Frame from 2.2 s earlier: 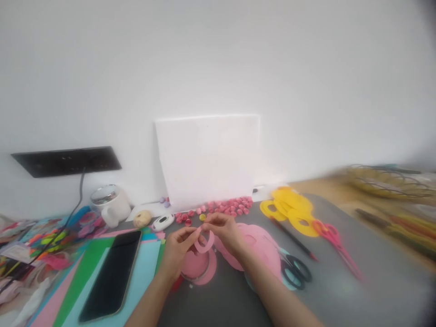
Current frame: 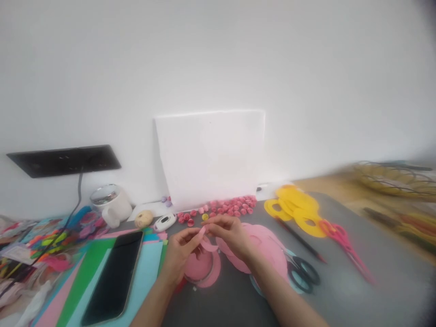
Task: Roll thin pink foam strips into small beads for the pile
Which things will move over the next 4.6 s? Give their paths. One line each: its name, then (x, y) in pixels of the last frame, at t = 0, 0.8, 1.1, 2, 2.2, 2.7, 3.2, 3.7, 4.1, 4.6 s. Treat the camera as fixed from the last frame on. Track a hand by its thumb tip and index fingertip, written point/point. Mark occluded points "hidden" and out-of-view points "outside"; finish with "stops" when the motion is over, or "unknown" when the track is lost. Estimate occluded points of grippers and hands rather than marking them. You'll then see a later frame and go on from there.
right hand: (209, 226)/(205, 225) (208, 232)/(208, 231) (205, 235)/(206, 236) (204, 235)/(202, 237) (206, 232)/(204, 235) (205, 234)/(206, 226) (205, 233)/(205, 230) (202, 236)/(200, 235) (204, 236)/(197, 233) (205, 240)/(198, 234)

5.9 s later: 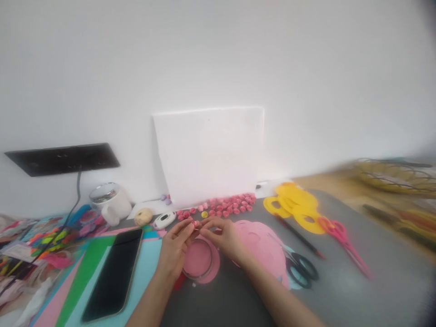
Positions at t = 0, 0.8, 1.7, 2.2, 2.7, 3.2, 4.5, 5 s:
left hand: (194, 224)/(192, 220) (199, 229)/(197, 223) (201, 230)/(199, 224) (203, 231)/(202, 225) (201, 231)/(197, 219) (203, 231)/(201, 227) (201, 234)/(201, 222) (200, 232)/(201, 223)

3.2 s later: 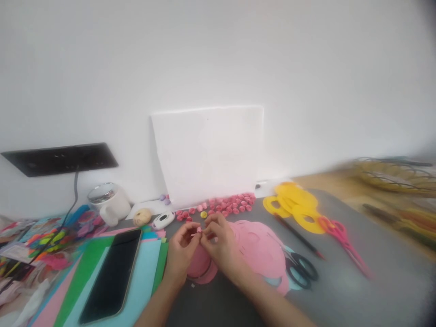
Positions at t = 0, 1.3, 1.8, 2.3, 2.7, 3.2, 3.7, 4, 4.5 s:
left hand: (202, 231)/(200, 227) (200, 234)/(200, 223) (199, 233)/(200, 223) (199, 232)/(200, 227) (199, 233)/(202, 229) (200, 232)/(199, 218) (201, 232)/(202, 224) (202, 232)/(203, 224) (201, 235)/(204, 226)

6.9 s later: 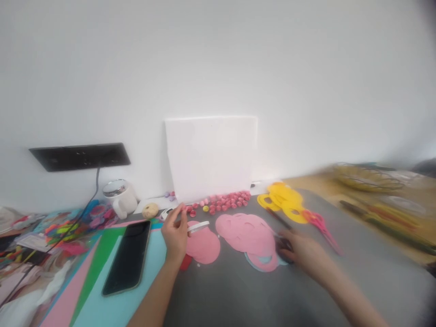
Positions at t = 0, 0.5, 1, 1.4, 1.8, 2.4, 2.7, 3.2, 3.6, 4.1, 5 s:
thin pink foam strip: (184, 207) (183, 207) (180, 208) (180, 208) (184, 208) (203, 215) (202, 214) (201, 215) (202, 214) (190, 209) (193, 210)
black-handled scissors: (282, 245) (291, 228) (216, 243) (211, 240) (225, 234) (262, 240) hidden hidden hidden (261, 237) (261, 237)
thin roll of white tape: (196, 226) (196, 226) (194, 225) (193, 223) (195, 227) (202, 243) stops
left hand: (186, 210)/(185, 204) (184, 210)/(182, 203) (183, 210)/(180, 202) (183, 210)/(179, 203) (186, 211)/(185, 204) (205, 218)/(204, 211) (204, 216)/(205, 212) (203, 216)/(204, 211) (202, 216)/(202, 208) (192, 212)/(190, 205) (195, 214)/(190, 206)
right hand: (286, 249)/(279, 241) (295, 234)/(287, 226) (220, 254)/(210, 234) (217, 251)/(205, 231) (236, 244)/(221, 230) (259, 229)/(254, 234) (250, 231)/(247, 239) (251, 230)/(251, 237) (231, 211)/(234, 220) (197, 206)/(197, 211) (199, 207)/(200, 212)

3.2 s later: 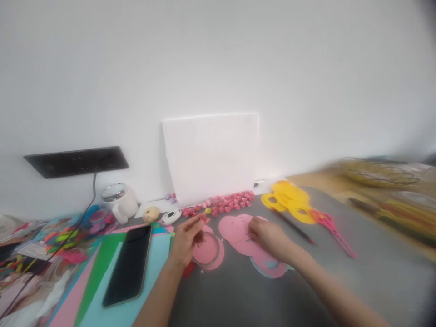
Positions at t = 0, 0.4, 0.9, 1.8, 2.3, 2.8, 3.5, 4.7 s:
thin pink foam strip: (203, 219) (204, 218) (192, 212) (195, 213) (197, 214) (195, 214) (199, 216) (203, 218)
left hand: (205, 220)/(206, 214) (204, 220)/(204, 211) (193, 215)/(191, 208) (197, 217)/(192, 209) (198, 217)/(194, 211) (196, 215)/(192, 208) (199, 220)/(197, 212) (204, 220)/(203, 215)
right hand: (256, 232)/(256, 240) (235, 213)/(238, 223) (198, 210)/(198, 215) (201, 211)/(201, 216) (203, 211)/(206, 214) (205, 213)/(203, 214) (204, 215)/(200, 217) (207, 221)/(201, 221)

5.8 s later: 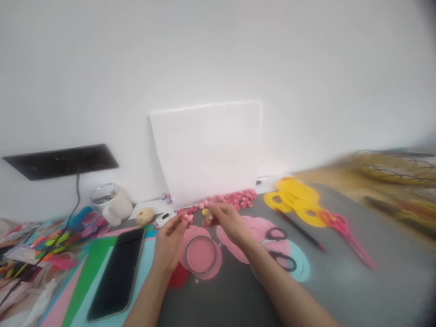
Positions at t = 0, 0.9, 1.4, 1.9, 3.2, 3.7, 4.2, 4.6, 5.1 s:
thin pink foam strip: (188, 218) (190, 220) (190, 220) (191, 220) (193, 221) (194, 222) (195, 222) (199, 224) (201, 224)
left hand: (187, 221)/(186, 214) (187, 221)/(189, 216) (189, 222)/(191, 217) (190, 224)/(192, 217) (193, 224)/(193, 217) (196, 225)/(197, 217) (196, 224)/(197, 218) (201, 226)/(200, 220) (201, 225)/(202, 222)
right hand: (205, 207)/(207, 223) (198, 219)/(195, 224) (198, 221)/(194, 227) (199, 221)/(195, 228) unknown

